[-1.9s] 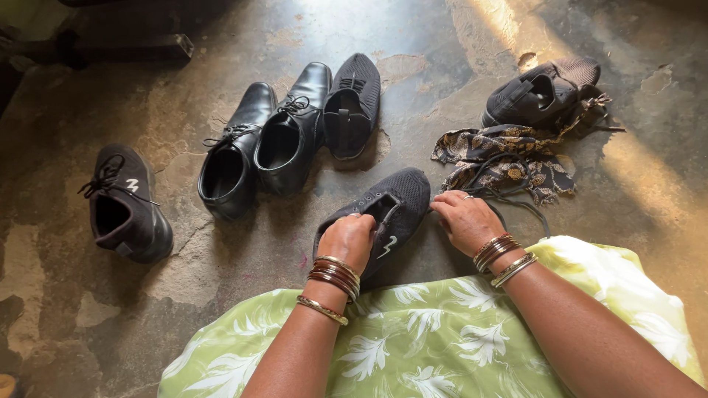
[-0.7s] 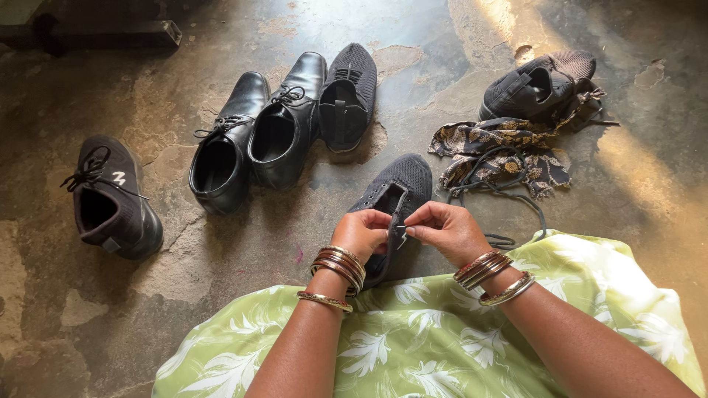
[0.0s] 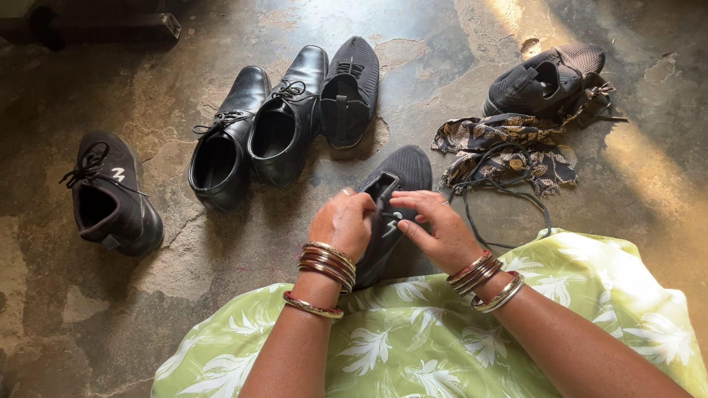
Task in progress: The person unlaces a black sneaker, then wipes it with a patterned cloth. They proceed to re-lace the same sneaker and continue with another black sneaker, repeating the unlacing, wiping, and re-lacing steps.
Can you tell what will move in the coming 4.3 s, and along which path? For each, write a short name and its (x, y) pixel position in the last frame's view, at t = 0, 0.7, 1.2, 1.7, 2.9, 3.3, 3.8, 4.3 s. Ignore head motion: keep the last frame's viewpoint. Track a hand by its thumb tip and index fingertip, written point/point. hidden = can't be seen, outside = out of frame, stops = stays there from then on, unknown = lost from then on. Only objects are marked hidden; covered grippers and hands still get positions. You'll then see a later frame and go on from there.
black shoelace: (485, 186) (468, 189) (467, 186) (469, 182) (478, 174) (482, 183) (496, 188) (497, 181)
left hand: (371, 213)/(373, 213) (308, 189)/(308, 190) (376, 205)/(373, 200) (389, 240)/(374, 216) (379, 252)/(383, 225) (386, 230)/(386, 236) (398, 208)/(411, 210) (406, 223)/(414, 209)
right hand: (400, 227)/(394, 203) (394, 237)/(401, 218) (397, 243)/(407, 229) (462, 191)/(457, 200) (460, 202)/(462, 187) (450, 213)/(452, 203) (447, 197)/(453, 194) (427, 211)/(425, 205)

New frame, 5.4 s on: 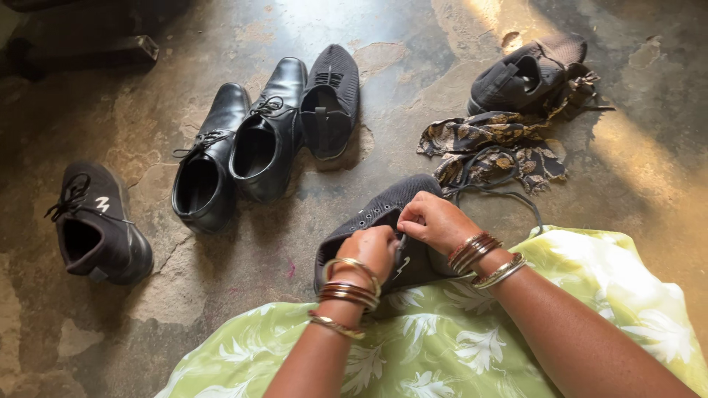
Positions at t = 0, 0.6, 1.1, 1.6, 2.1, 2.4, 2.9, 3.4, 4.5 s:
black knit sneaker with white logo: (384, 230) (384, 236) (383, 232) (398, 232) (388, 219) (356, 213) (379, 270) stops
black shoelace: (470, 186) (467, 187) (471, 184) (460, 215) (440, 204) (434, 200) (457, 198) (456, 193) (451, 202)
left hand: (393, 244)/(389, 245) (394, 248)/(397, 243) (403, 260)/(394, 248) (405, 225)/(393, 232) (368, 190)/(369, 187) (329, 186)/(330, 185) (361, 235)/(364, 229) (365, 233)/(367, 228) (344, 219)/(346, 205)
right hand: (400, 225)/(404, 223) (411, 228)/(406, 215) (408, 208)/(410, 205) (445, 159)/(443, 161) (429, 155)/(421, 151) (437, 162)/(429, 151) (386, 228)/(385, 218) (377, 233)/(385, 224) (407, 249)/(411, 239)

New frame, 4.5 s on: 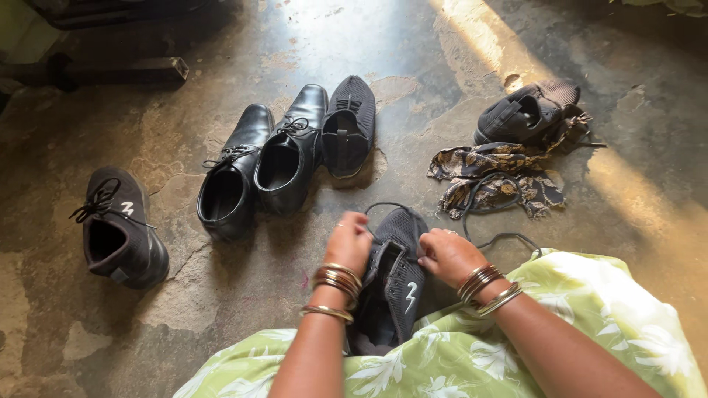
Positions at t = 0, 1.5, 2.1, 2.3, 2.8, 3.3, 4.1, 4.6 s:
black knit sneaker with white logo: (392, 279) (341, 267) (341, 267) (337, 264) (387, 239) (395, 248) stops
black shoelace: (465, 221) (385, 230) (386, 219) (388, 214) (336, 210) (364, 212) (380, 180) (406, 240)
left hand: (362, 233)/(363, 219) (221, 196)/(227, 188) (211, 188)/(218, 181) (222, 191)/(231, 185) (184, 198)/(187, 193) (153, 198)/(181, 200) (237, 133)/(248, 120) (352, 135)/(363, 117)
right hand: (420, 264)/(424, 254) (447, 241)/(450, 227) (375, 243)/(389, 227) (339, 277)/(360, 226) (428, 240)/(427, 236) (457, 213)/(454, 214) (471, 105)/(457, 97) (413, 43)/(402, 43)

